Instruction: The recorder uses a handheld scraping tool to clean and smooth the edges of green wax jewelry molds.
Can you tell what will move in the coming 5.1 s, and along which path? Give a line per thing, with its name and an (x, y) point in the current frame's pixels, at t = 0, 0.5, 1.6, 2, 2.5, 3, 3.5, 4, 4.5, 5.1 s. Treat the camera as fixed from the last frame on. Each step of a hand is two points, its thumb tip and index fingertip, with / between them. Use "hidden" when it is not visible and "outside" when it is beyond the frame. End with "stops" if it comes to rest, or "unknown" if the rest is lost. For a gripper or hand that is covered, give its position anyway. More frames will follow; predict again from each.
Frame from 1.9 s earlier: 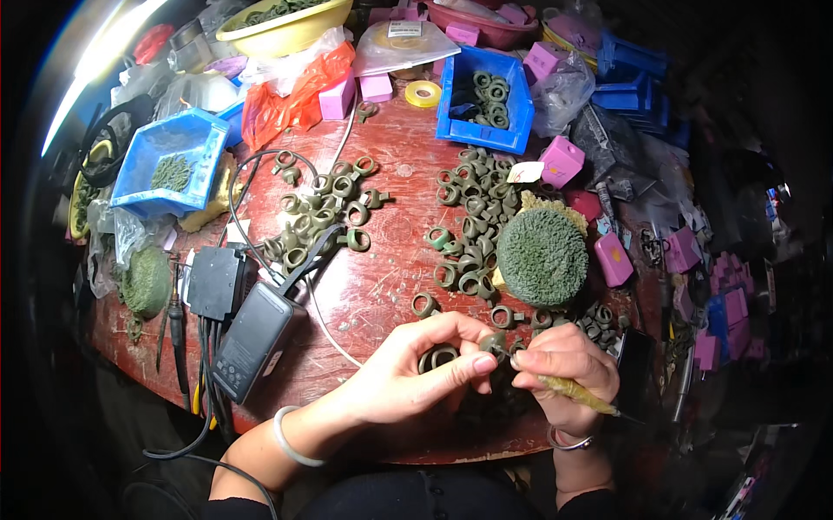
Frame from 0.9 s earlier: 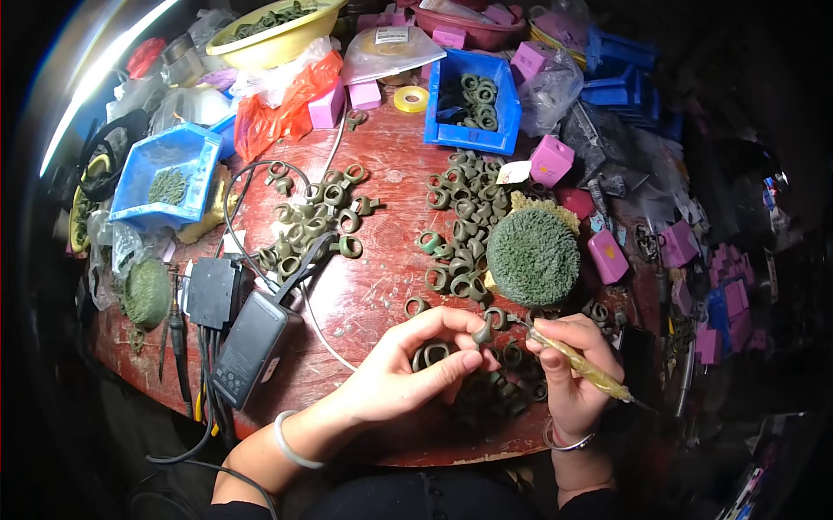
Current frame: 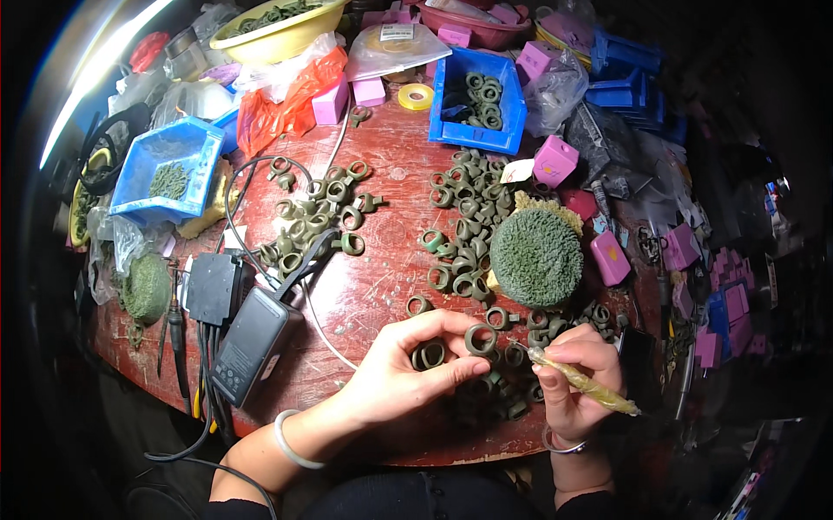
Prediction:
yellow-handled scraping tool: (586, 383) (565, 359) (561, 357) (586, 360) (555, 400) (524, 369) (555, 361) (564, 380) (570, 362) (587, 341)
green wax ring mold: (480, 339) (489, 349) (492, 370) (490, 352) (485, 349) (485, 356) (491, 365) (477, 342) (479, 349) (466, 325)
handful of green wax rings: (429, 354) (433, 369) (447, 383) (442, 374) (441, 367) (437, 363) (434, 360) (425, 347) (425, 350) (421, 340)
left hand: (481, 367)/(482, 337) (485, 374)/(507, 321) (489, 389)/(519, 355) (485, 374)/(513, 349) (482, 366)/(500, 336) (480, 375)/(498, 337) (476, 384)/(487, 351) (473, 365)/(476, 335) (475, 368)/(480, 338) (467, 348)/(462, 322)
right hand: (530, 373)/(555, 351) (533, 366)/(530, 340) (556, 360)/(531, 352) (560, 359)/(555, 333) (501, 401)/(509, 365) (477, 377)/(492, 356) (500, 376)/(517, 360) (512, 378)/(525, 347) (526, 361)/(528, 344) (565, 329)/(549, 322)

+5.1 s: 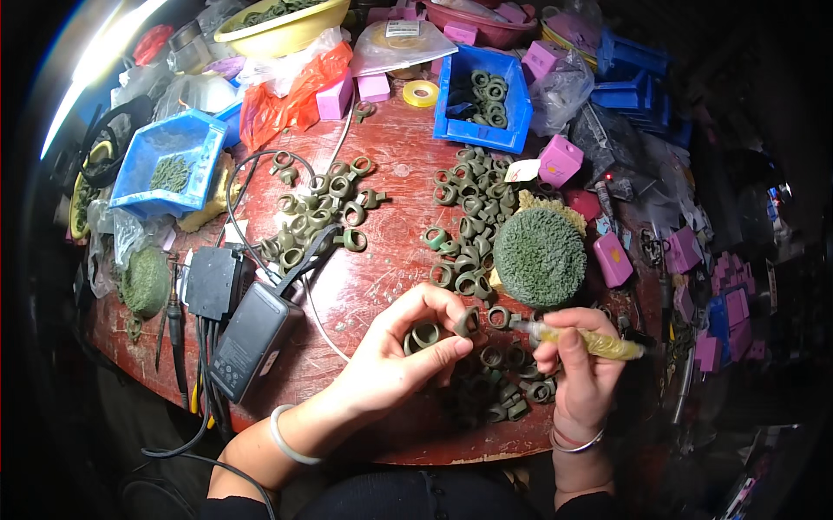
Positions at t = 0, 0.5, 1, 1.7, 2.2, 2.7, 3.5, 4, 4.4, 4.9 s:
yellow-handled scraping tool: (588, 342) (516, 361) (556, 370) (541, 367) (541, 377) (568, 384) (543, 399) (570, 378) (556, 397) (552, 403)
handful of green wax rings: (422, 338) (417, 363) (435, 344) hidden hidden hidden hidden hidden hidden hidden
green wax ring mold: hidden hidden (487, 342) (496, 348) (491, 352) (486, 327) (475, 328) (492, 337) stops
left hand: (468, 347)/(463, 321) (447, 301)/(439, 329) (477, 355)/(480, 326) (261, 208)/(337, 181) (487, 376)/(496, 327) (477, 346)/(491, 314) (468, 355)/(468, 309) (475, 348)/(495, 322) (470, 337)/(491, 327) (467, 339)/(489, 326)
right hand: (566, 330)/(551, 322) (516, 343)/(507, 322) (525, 346)/(516, 324) (497, 349)/(509, 332) (493, 358)/(507, 337) (534, 382)/(543, 342) (498, 380)/(519, 356) (519, 387)/(530, 354) (499, 387)/(516, 358) (499, 379)/(513, 358)

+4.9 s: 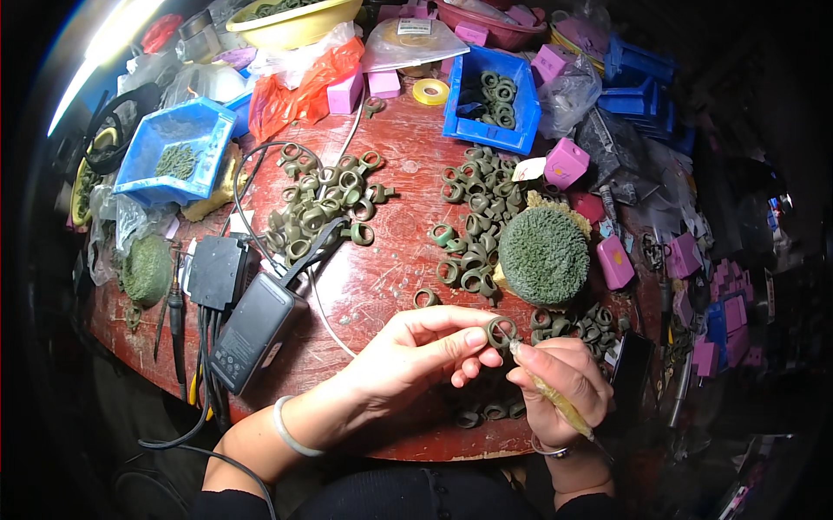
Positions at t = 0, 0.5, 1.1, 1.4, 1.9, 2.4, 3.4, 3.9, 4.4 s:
yellow-handled scraping tool: (557, 399) (582, 382) (585, 375) (595, 354) (584, 365) (582, 358) (573, 373) (569, 385) (571, 380)
green wax ring mold: (501, 333) (502, 334) (499, 342) (508, 351) (497, 335) (496, 332) (502, 342) stops
left hand: (474, 335)/(495, 323) (477, 336)/(499, 326) (484, 352)/(500, 324) (482, 358)/(505, 341) (475, 347)/(499, 333) (478, 344)/(497, 326) (490, 364)/(503, 323) (487, 358)/(499, 340) (485, 361)/(501, 342)
right hand: (504, 375)/(520, 353) (533, 358)/(550, 336) (524, 369)/(538, 348) (559, 372)/(553, 353) (558, 366)/(547, 343) (557, 362)/(541, 337) (520, 364)/(534, 339) (512, 370)/(529, 346) (515, 371)/(538, 347)

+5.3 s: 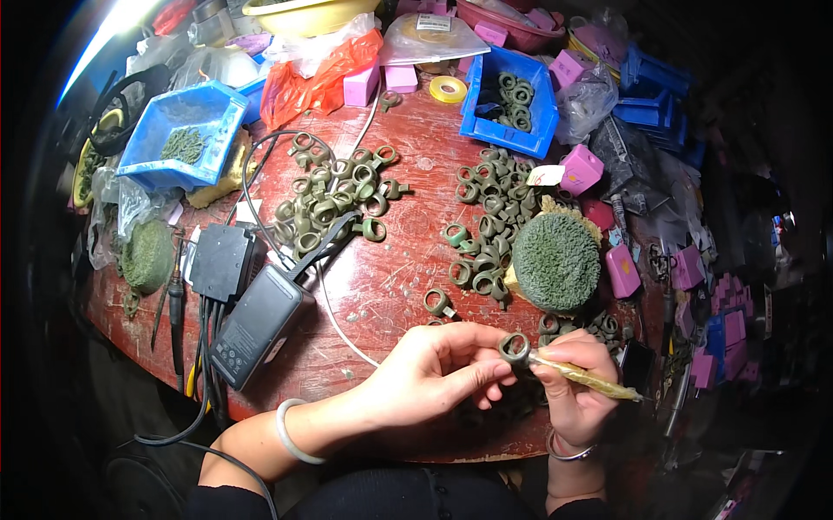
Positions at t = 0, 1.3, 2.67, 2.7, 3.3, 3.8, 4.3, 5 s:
yellow-handled scraping tool: (583, 377) (597, 375) (567, 399) (567, 396) (580, 396) (578, 397) (572, 397) (568, 410)
green wax ring mold: (515, 348) (503, 324) (505, 343) stops
left hand: (499, 366)/(512, 344) (486, 340)/(507, 320) (491, 358)/(499, 341) stops
right hand: (531, 369)/(548, 353) (566, 371)/(569, 347) (511, 388)/(531, 367) (510, 389)/(530, 368) (521, 378)/(546, 359) (522, 380)/(543, 362) (516, 389)/(539, 366) (514, 390)/(533, 365)

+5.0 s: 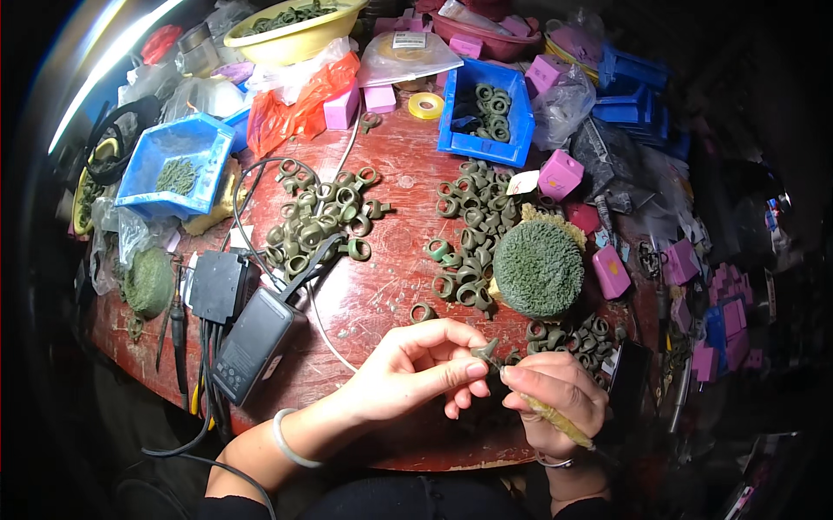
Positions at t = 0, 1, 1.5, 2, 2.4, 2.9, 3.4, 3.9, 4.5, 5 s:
yellow-handled scraping tool: (552, 415) (551, 425) (551, 430) (556, 418) (566, 396) (572, 380) (564, 405) (559, 405) (554, 408) (549, 395)
right hand: (499, 398)/(512, 373) (500, 398)/(512, 377) (497, 406)/(512, 387) (508, 386)/(521, 362) (516, 377)/(534, 350) (524, 363)/(537, 337) (513, 390)/(520, 369) (504, 396)/(513, 369) (509, 402)/(521, 373) (505, 380)/(523, 350)

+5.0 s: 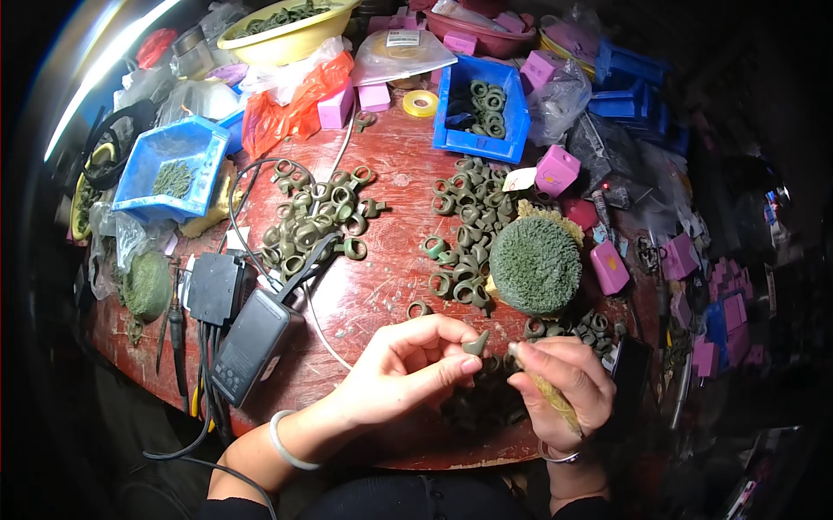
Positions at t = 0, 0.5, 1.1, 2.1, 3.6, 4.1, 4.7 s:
yellow-handled scraping tool: (549, 393) (543, 410) (548, 381) (558, 398) (574, 404) (570, 399) (574, 382)
green wax ring mold: (476, 344) (480, 348) (487, 349) (487, 351) (491, 360) stops
left hand: (472, 364)/(474, 350) (473, 366)/(477, 347) (474, 364)/(473, 333) (476, 372)/(483, 354) (478, 377)/(492, 360) stops
right hand: (505, 377)/(522, 348) (499, 397)/(511, 371) (504, 358)/(508, 331) (507, 369)/(522, 351) (513, 376)/(538, 359) (504, 388)/(518, 370) (522, 364)/(539, 343)

